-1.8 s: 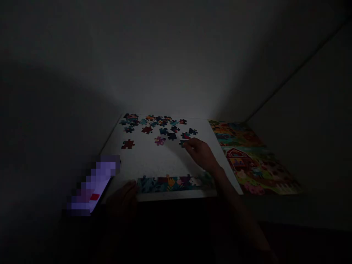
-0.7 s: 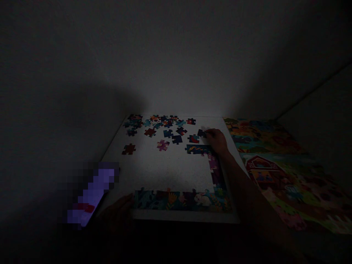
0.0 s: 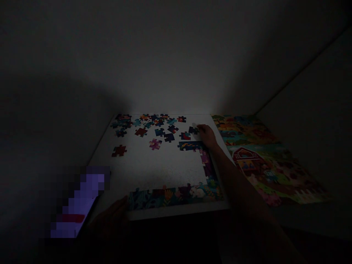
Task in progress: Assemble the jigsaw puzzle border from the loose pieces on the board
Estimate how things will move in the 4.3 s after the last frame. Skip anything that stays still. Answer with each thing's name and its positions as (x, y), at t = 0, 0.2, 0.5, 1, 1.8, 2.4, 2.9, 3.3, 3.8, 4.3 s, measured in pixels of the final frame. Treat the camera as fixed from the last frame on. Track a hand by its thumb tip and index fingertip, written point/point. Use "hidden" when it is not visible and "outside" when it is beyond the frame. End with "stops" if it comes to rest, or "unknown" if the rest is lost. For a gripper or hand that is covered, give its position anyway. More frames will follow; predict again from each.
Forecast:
red and teal puzzle piece: (185, 136) (185, 136) (185, 136) (185, 136) (185, 136) (185, 136) (187, 135) (185, 135) (176, 151) (163, 162)
right hand: (200, 129)/(196, 126) (200, 128)/(197, 126) (194, 132)/(193, 129) (199, 131)/(195, 128) (194, 135)/(190, 131) (184, 137)/(185, 134) (185, 137)/(191, 134) (183, 138)/(184, 130) (174, 150)/(177, 145) (159, 164)/(161, 155)

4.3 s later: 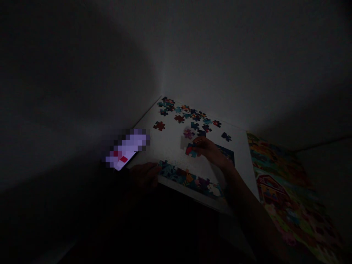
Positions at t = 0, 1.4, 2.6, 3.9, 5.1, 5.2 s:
red and teal puzzle piece: (192, 150) (168, 156) stops
left hand: (154, 174)/(159, 169) (155, 176)/(160, 171) (155, 174)/(161, 166) (171, 157)/(173, 149) (162, 153)/(168, 149) (163, 153)/(168, 149)
right hand: (192, 149)/(194, 143) (170, 157)/(166, 152) (194, 140)/(191, 136) (231, 139)/(229, 137) (227, 142)/(229, 136) (227, 142)/(228, 136)

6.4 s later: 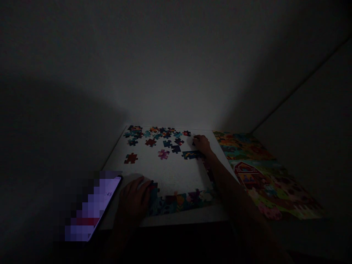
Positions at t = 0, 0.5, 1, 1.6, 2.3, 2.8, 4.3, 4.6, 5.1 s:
navy puzzle piece with red-orange patch: (186, 133) (188, 134) (191, 134) (193, 134) (177, 141) (166, 161) (157, 165) (156, 170) (155, 176)
right hand: (194, 139)/(194, 137) (185, 135)/(189, 132) (188, 136)/(193, 134) (196, 133)/(198, 131) (180, 140)/(177, 133) (165, 158)/(159, 155) (160, 165)/(154, 158) (156, 171)/(156, 166) (155, 174)/(155, 170)

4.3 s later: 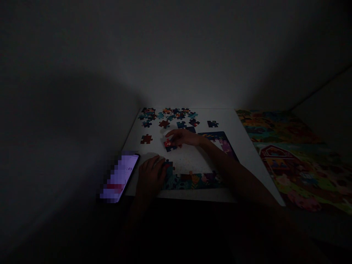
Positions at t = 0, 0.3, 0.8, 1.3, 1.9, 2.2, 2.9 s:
navy puzzle piece with red-orange patch: (170, 145) (169, 150) (168, 155) stops
right hand: (173, 145)/(167, 139) (170, 151)/(169, 146) (169, 153)/(169, 149) stops

